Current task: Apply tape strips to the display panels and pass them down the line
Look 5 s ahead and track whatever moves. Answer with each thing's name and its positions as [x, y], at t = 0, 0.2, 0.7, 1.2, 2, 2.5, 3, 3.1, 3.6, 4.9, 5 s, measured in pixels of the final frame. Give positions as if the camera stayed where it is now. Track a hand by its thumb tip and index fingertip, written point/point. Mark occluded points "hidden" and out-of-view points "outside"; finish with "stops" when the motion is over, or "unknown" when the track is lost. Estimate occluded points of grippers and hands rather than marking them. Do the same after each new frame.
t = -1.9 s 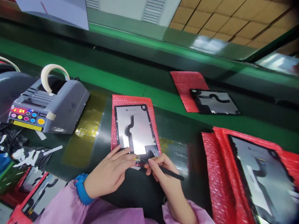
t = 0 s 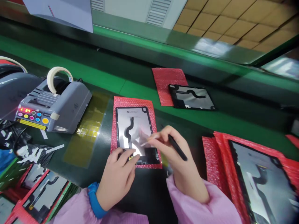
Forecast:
black tweezers: [175, 146] [152, 135] [138, 129] [136, 128] [189, 93] [145, 92] [143, 122] [156, 149] [178, 204] [201, 166] [201, 170]
display panel with flex cable: [136, 134] [135, 134] [134, 134] [134, 134] [163, 107] [202, 93] stops
red bubble-wrap sleeve: [136, 131] [136, 131] [136, 131] [136, 131] [158, 111] [199, 94] stops
display panel with flex cable: [192, 98] [192, 98] [192, 98] [192, 98] [192, 98] [161, 79] [147, 93] [146, 114] [134, 152] [126, 151] [126, 151]
red bubble-wrap sleeve: [169, 85] [169, 85] [169, 85] [169, 85] [169, 85] [140, 69] [117, 90] [110, 112] [135, 169] [131, 144] [131, 144]
white tape strip: [145, 144] [131, 141] [124, 136] [125, 137] hidden hidden hidden hidden hidden hidden hidden
left hand: [131, 165]/[141, 156] [131, 163]/[136, 154] [132, 160]/[134, 151] [132, 158]/[135, 153] [126, 155]/[135, 143] [124, 155]/[133, 144] [109, 122]/[113, 113] [120, 125]/[113, 110] [120, 163]/[122, 155] unknown
right hand: [146, 141]/[163, 145] [134, 136]/[149, 136] [122, 132]/[136, 130] [120, 128]/[132, 128] [172, 96]/[186, 94] [151, 95]/[147, 88] [145, 113]/[135, 106] [155, 141]/[149, 146] [161, 191]/[143, 179] [186, 151]/[187, 160] [184, 153]/[186, 162]

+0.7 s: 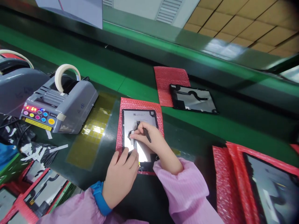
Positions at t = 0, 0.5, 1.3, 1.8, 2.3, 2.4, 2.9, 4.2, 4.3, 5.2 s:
black tweezers: [146, 133] [143, 132] [205, 99] [154, 93] [152, 126] [165, 157] [188, 220] [213, 178] [213, 183] [154, 197]
display panel with flex cable: [140, 138] [141, 138] [174, 112] [221, 100] stops
red bubble-wrap sleeve: [140, 134] [140, 134] [168, 115] [217, 100] stops
display panel with flex cable: [193, 99] [193, 99] [193, 99] [174, 80] [161, 96] [159, 120] [142, 159] [131, 155] stops
red bubble-wrap sleeve: [171, 84] [171, 84] [171, 84] [152, 67] [127, 90] [120, 116] [143, 179] [137, 149] stops
left hand: [138, 165]/[139, 155] [137, 163]/[140, 158] [130, 159]/[141, 148] [128, 158]/[138, 148] [116, 124]/[120, 114] [128, 128]/[120, 112] [125, 168]/[127, 160] unknown
right hand: [129, 135]/[143, 134] [126, 131]/[138, 131] [185, 100]/[201, 99] [160, 97]/[157, 90] [155, 117]/[145, 109] [165, 149]/[158, 154] [169, 203]/[151, 189] [197, 161]/[197, 170] [195, 164]/[196, 173] [139, 185]/[142, 193]

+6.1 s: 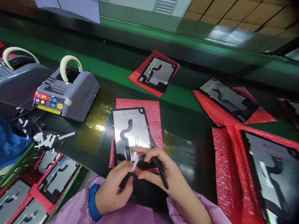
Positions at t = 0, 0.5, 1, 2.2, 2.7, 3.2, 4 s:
black tweezers: [160, 168] [133, 133] [130, 126] [164, 139] [236, 90] [205, 92] hidden
display panel with flex cable: [133, 137] [130, 138] [131, 139] [133, 139] [195, 94] [253, 87] [253, 87]
red bubble-wrap sleeve: [138, 132] [138, 132] [138, 132] [139, 135] [201, 99] [260, 88] [260, 88]
display panel with flex cable: [228, 99] [228, 99] [228, 99] [228, 99] [200, 80] [186, 71] [155, 81]
red bubble-wrap sleeve: [234, 108] [234, 108] [234, 108] [234, 108] [234, 108] [185, 73] [136, 81]
white tape strip: [135, 163] [121, 140] [122, 139] hidden hidden hidden hidden
left hand: [130, 178]/[142, 176] [119, 168]/[134, 161] [112, 155]/[125, 146] [105, 151]/[105, 138] [129, 147]/[135, 134] [126, 143]/[134, 134] [144, 96]/[132, 91]
right hand: [139, 175]/[148, 168] [118, 140]/[131, 134] [116, 132]/[128, 130] [153, 133]/[164, 134] [218, 87]/[229, 87] [195, 81]/[199, 75] [145, 108]/[151, 106]

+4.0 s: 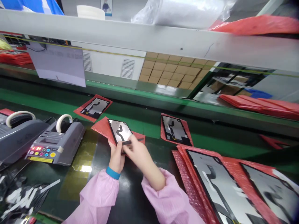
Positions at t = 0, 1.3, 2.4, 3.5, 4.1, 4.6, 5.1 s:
black tweezers: hidden hidden hidden hidden [175, 193] [175, 193] [141, 175]
display panel with flex cable: [175, 129] [166, 127] hidden hidden hidden hidden hidden
red bubble-wrap sleeve: [176, 131] [167, 128] hidden hidden hidden hidden hidden
display panel with flex cable: [121, 133] [123, 156] [120, 155] [122, 155] stops
red bubble-wrap sleeve: [112, 132] [124, 161] [122, 158] stops
left hand: [120, 137]/[113, 132] [113, 156]/[106, 146] [109, 157]/[107, 149] [113, 172]/[115, 160] [121, 189]/[127, 175] [119, 186]/[122, 169] [116, 183]/[122, 170]
right hand: [124, 144]/[128, 143] [149, 131]/[153, 128] unknown

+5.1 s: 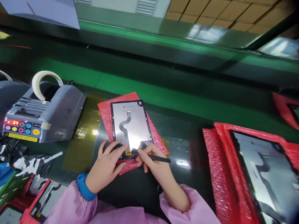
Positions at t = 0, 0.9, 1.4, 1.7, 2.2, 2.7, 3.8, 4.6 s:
black tweezers: [154, 157] [164, 157] [160, 160] [159, 160] [161, 161] [163, 161] [157, 165] [158, 165]
white tape strip: hidden hidden hidden hidden [27, 151] [36, 153] hidden hidden
left hand: [121, 160]/[129, 147] [121, 161]/[129, 151] [20, 147]/[25, 145] [36, 134]/[13, 135] [17, 142]/[20, 141] [37, 160]/[44, 164] unknown
right hand: [139, 150]/[144, 157] [151, 146]/[153, 155] [146, 151]/[147, 159] [146, 152]/[147, 159] [146, 152]/[147, 160] [151, 152]/[148, 152] [144, 156]/[142, 160] [145, 158]/[143, 161]

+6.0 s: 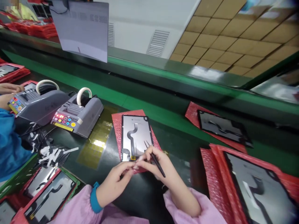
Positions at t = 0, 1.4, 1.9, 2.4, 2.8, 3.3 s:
black tweezers: [155, 160] hidden [211, 97] [203, 169] [190, 166] [192, 166]
display panel with flex cable: [137, 138] [149, 93] [142, 84] stops
red bubble-wrap sleeve: [135, 139] [146, 96] [139, 89] stops
display panel with flex cable: [224, 129] [209, 116] [198, 85] [172, 124] [143, 168] [149, 165]
red bubble-wrap sleeve: [210, 124] [194, 110] [179, 88] [166, 114] [152, 143] [152, 143]
white tape strip: [137, 162] [138, 98] hidden hidden hidden hidden
left hand: [132, 170]/[138, 166] [156, 111]/[151, 102] [213, 125]/[190, 102] unknown
right hand: [137, 160]/[150, 159] [182, 119]/[185, 115] [203, 97]/[212, 95] [198, 157]/[194, 160] [177, 154]/[180, 161] [180, 154]/[182, 162]

